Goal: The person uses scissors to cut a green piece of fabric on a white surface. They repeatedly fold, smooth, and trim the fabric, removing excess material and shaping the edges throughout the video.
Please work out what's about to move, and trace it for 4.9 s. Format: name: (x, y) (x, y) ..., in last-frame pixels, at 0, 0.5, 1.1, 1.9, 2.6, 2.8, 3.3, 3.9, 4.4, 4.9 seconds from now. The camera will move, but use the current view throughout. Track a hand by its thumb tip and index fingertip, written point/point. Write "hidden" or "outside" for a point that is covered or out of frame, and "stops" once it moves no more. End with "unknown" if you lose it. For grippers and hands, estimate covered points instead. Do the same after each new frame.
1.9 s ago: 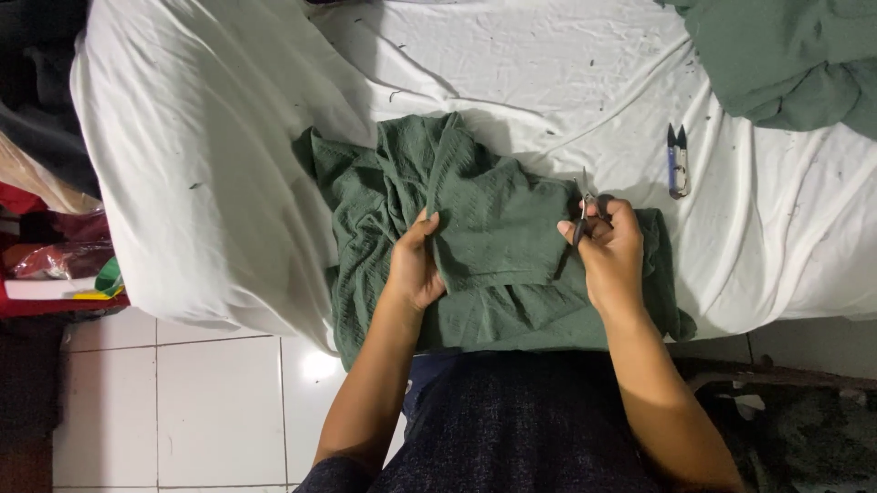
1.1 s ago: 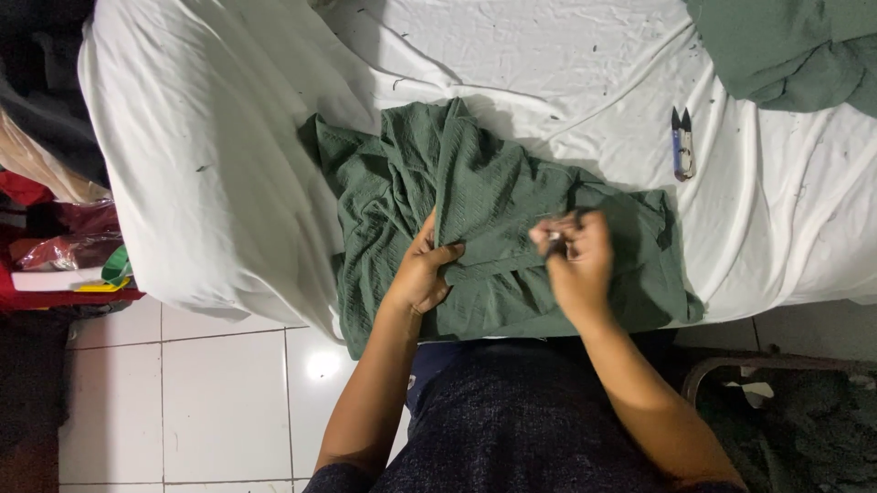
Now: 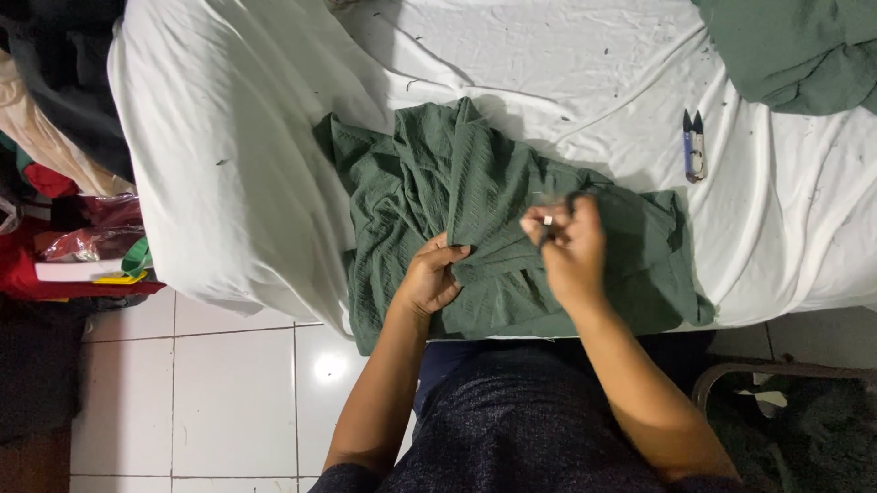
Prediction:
black-handled scissors: (554, 218) (522, 242) (588, 234) (560, 239) (594, 239) (620, 223) (593, 236) (590, 192) (624, 195) (531, 198)
left hand: (463, 257)/(474, 234) (457, 250)/(469, 238) (458, 245)/(467, 236) (471, 257)/(471, 227) (501, 274)/(494, 263) (487, 271)/(480, 273) (475, 296)/(477, 280) (485, 144)/(463, 142) (457, 189)/(449, 182) (480, 198)/(472, 192)
right hand: (524, 221)/(551, 208) (510, 231)/(521, 226) (548, 230)/(571, 226) (539, 245)/(566, 228) (567, 243)/(601, 233) (582, 231)/(611, 225) (563, 251)/(588, 227) (564, 207)/(597, 195) (605, 210)/(636, 197) (520, 211)/(542, 192)

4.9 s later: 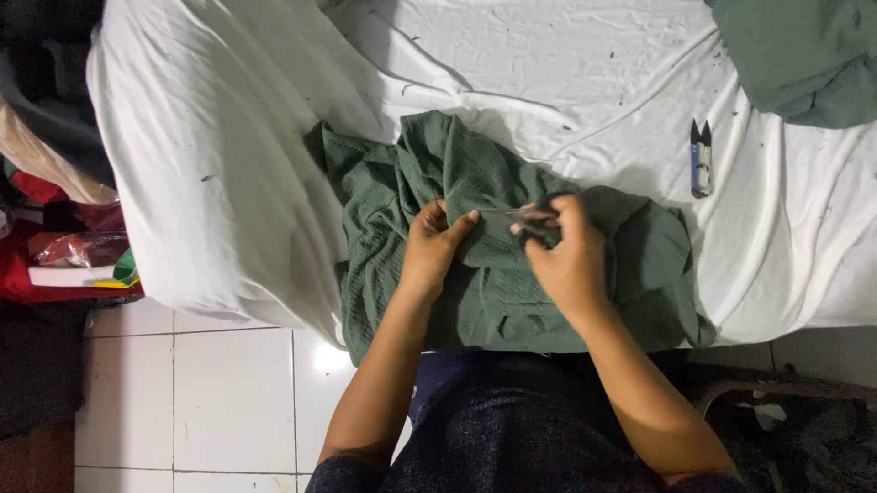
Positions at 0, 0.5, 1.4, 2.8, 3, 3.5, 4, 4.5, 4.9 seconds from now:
green textured garment: (499, 252) (492, 246) (500, 244) (520, 217) (532, 207) (514, 256) (520, 255) (508, 255) (511, 251)
black-handled scissors: (529, 216) (521, 217) (566, 292) (714, 94) (789, 93) (614, 240) (692, 157) (566, 243) (621, 253)
left hand: (476, 213)/(469, 206) (470, 224)/(476, 206) (458, 219)/(469, 204) (391, 111)/(396, 90) (368, 108)/(376, 80) (429, 271)/(441, 246) (376, 190)/(383, 186) (385, 201)/(390, 193) (385, 199)/(385, 189)
right hand: (517, 229)/(540, 212) (505, 224)/(532, 214) (553, 286)/(574, 265) (690, 111)/(741, 77) (753, 120)/(821, 78) (617, 248)/(645, 223) (672, 171)/(717, 161) (573, 257)/(588, 234) (585, 257)/(613, 244)

